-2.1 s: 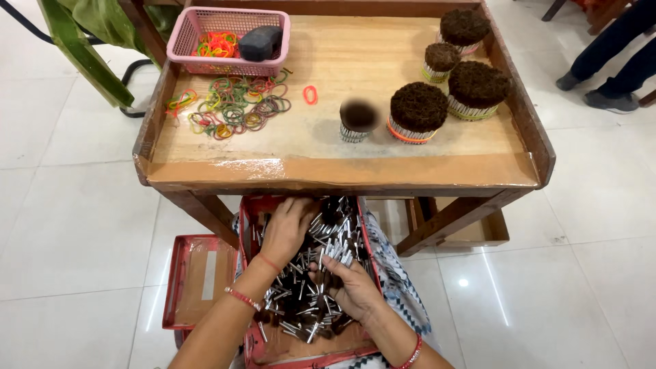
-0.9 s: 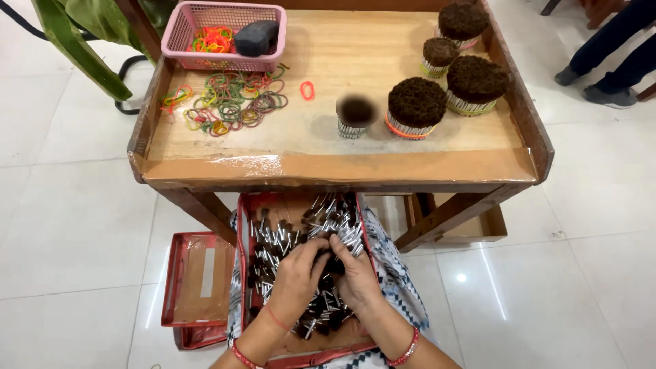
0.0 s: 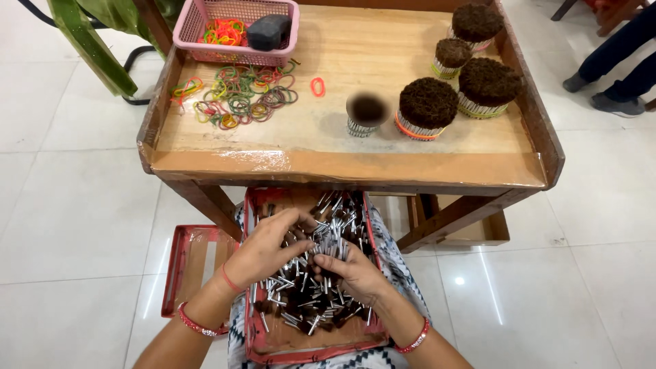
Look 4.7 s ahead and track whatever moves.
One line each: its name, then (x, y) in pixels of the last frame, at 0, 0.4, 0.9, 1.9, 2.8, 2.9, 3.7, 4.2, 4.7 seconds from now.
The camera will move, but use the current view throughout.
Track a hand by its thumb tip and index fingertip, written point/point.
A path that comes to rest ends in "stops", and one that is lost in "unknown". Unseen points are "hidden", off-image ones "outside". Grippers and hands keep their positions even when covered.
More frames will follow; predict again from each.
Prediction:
bunch of brown-bristled brush heads with silver ferrules: (330, 251) (325, 247) (328, 252) (338, 225) (318, 274) (322, 281) (352, 247) (349, 254) (352, 237)
left hand: (310, 244)/(311, 223) (307, 241)/(305, 234) (305, 239)/(304, 233) (304, 228)/(303, 215) (326, 309)/(322, 241) (321, 314)/(330, 253) (329, 232)/(329, 222) (332, 215)/(327, 199) (337, 251)/(335, 224)
right hand: (319, 259)/(316, 251) (317, 260)/(315, 239) (317, 254)/(311, 245) (329, 219)/(322, 217) (308, 269)/(310, 268) (309, 279)/(306, 275) (346, 240)/(341, 236) (340, 248)/(335, 248) (343, 233)/(340, 227)

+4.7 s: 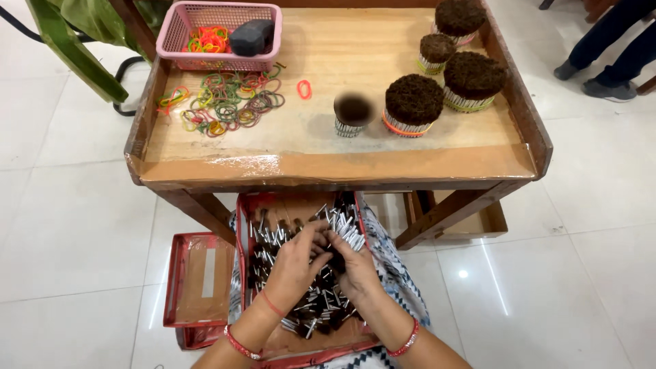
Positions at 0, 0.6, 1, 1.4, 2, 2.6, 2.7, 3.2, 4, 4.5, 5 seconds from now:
bunch of brown-bristled brush heads with silver ferrules: (344, 241) (329, 266) (326, 294) (345, 269) (352, 265) (345, 270) (348, 270) (343, 262) (330, 260) (337, 253) (328, 286)
left hand: (329, 256)/(325, 229) (332, 299)/(337, 226) (314, 275)/(318, 251) (292, 239)/(293, 230) (292, 250)/(292, 245) (297, 248)/(289, 236) (303, 251)/(292, 237) (315, 260)/(310, 253) (308, 250)/(309, 243) (314, 264)/(314, 255) (332, 317)/(337, 259)
right hand: (335, 237)/(332, 231) (320, 268)/(314, 260) (313, 298)/(309, 294) (330, 265)/(330, 264) (339, 260)/(339, 255) (333, 262)/(331, 261) (336, 262)/(335, 256) (329, 256)/(326, 250) (317, 261)/(313, 254) (325, 251)/(318, 246) (319, 286)/(310, 273)

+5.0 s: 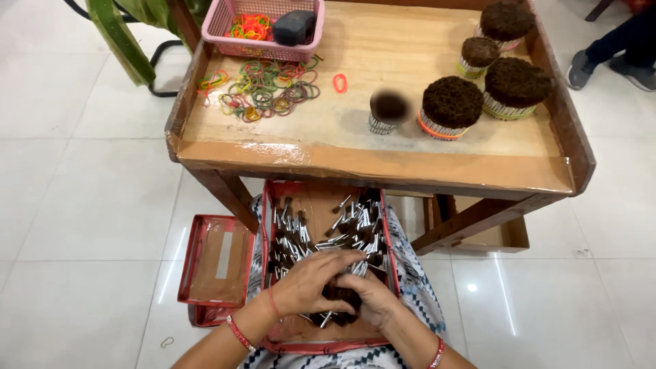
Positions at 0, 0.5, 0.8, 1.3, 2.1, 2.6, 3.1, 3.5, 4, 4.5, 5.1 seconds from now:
bunch of brown-bristled brush heads with silver ferrules: (348, 281) (356, 269) (350, 258) (359, 258) (355, 257) (366, 249) (357, 256) (359, 277) (372, 278) (368, 247) (370, 247)
left hand: (352, 311)/(362, 254) (304, 214)/(303, 204) (306, 235)/(317, 224) (300, 236)/(300, 226) (331, 246)/(335, 238) (342, 268)/(347, 257) (332, 249)/(333, 241) (357, 223)/(347, 219) (360, 237)/(352, 229) (351, 264)/(348, 238) (356, 227)/(352, 223)
right hand: (339, 280)/(331, 266) (344, 260)/(339, 263) (341, 254)/(337, 254) (346, 256)/(348, 247) (337, 256)/(336, 245) (354, 242)/(348, 241) (346, 253)/(340, 246) (347, 275)/(345, 271) (358, 273)/(358, 267) (357, 243)/(358, 234) (354, 244)/(354, 231)

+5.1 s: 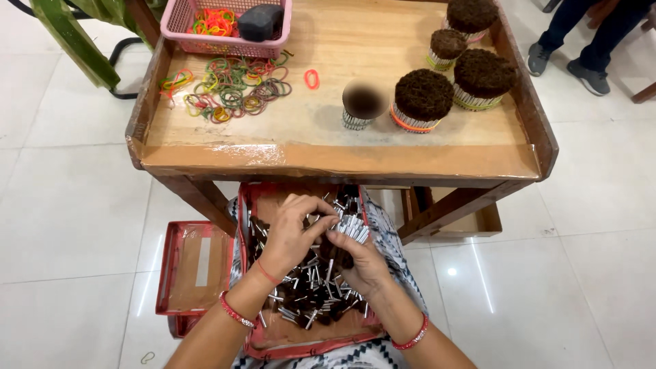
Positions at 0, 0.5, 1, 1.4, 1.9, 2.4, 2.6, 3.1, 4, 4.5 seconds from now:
bunch of brown-bristled brush heads with silver ferrules: (348, 237) (345, 234) (352, 235) (330, 281) (346, 275) (357, 267) (350, 247) (352, 235) (343, 245) (334, 279)
left hand: (333, 218)/(329, 215) (324, 227)/(322, 220) (327, 242)/(323, 236) (329, 311)/(339, 254) (338, 244)/(325, 212) (325, 233)/(321, 219) (330, 251)/(326, 239) (308, 231)/(309, 215) (343, 270)/(353, 214) (333, 308)/(349, 252)
right hand: (332, 235)/(332, 222) (330, 239)/(327, 223) (339, 242)/(337, 232) (318, 284)/(316, 265) (331, 278)/(332, 270) (342, 261)/(343, 252) (339, 244)/(336, 232) (340, 233)/(336, 227) (331, 250)/(327, 229) (319, 285)/(313, 258)

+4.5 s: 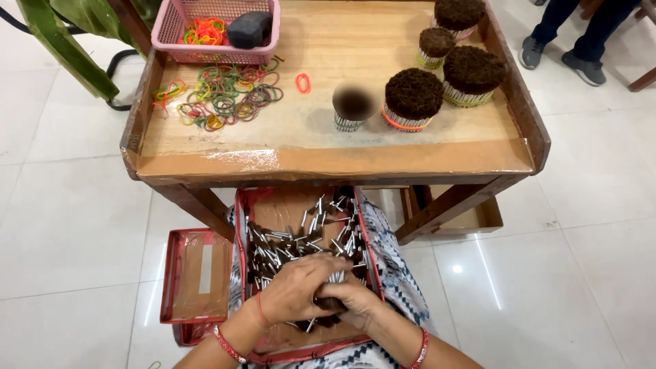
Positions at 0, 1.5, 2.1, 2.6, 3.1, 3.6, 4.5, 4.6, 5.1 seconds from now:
bunch of brown-bristled brush heads with silver ferrules: (333, 285) (380, 242) (356, 236) (338, 272) (353, 250) (374, 223) (365, 232) (376, 226) (376, 229)
left hand: (333, 314)/(347, 257) (328, 209)/(322, 200) (343, 263)/(318, 213) (333, 295)/(354, 236) (300, 208)/(297, 195) (339, 226)/(340, 215) (340, 208)/(340, 201) (335, 203)/(332, 201) (354, 244)/(359, 235)
right hand: (319, 291)/(312, 264) (366, 240)/(366, 232) (340, 239)/(343, 224) (322, 278)/(319, 251) (336, 256)/(337, 245) (363, 222)/(362, 218) (351, 235)/(352, 222) (364, 228)/(362, 223) (367, 224)/(363, 221)

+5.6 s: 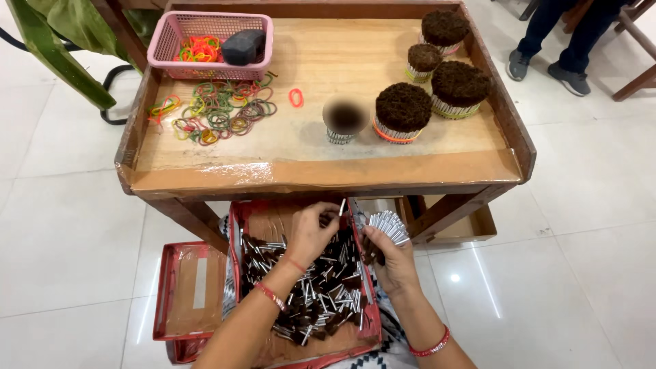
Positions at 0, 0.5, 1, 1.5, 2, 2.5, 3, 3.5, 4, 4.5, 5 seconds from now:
bunch of brown-bristled brush heads with silver ferrules: (384, 233) (368, 226) (352, 235) (329, 268) (324, 302) (353, 240) (363, 237) (394, 233) (363, 251) (352, 240) (342, 242)
left hand: (336, 220)/(337, 207) (347, 258)/(333, 239) (327, 254)/(325, 246) (333, 302)/(339, 225) (326, 333)/(337, 278) (324, 246)/(328, 228) (332, 240)/(333, 228) (340, 277)/(329, 251) (322, 253)/(318, 243) (306, 255)/(306, 240) (325, 236)/(321, 228)
right hand: (371, 232)/(371, 227) (359, 221)/(355, 219) (343, 236)/(337, 233) (316, 275)/(311, 251) (316, 313)/(312, 298) (338, 240)/(342, 227) (347, 238)/(351, 228) (379, 232)/(384, 223) (347, 251)/(349, 238) (338, 241)/(338, 234) (332, 249)/(330, 236)

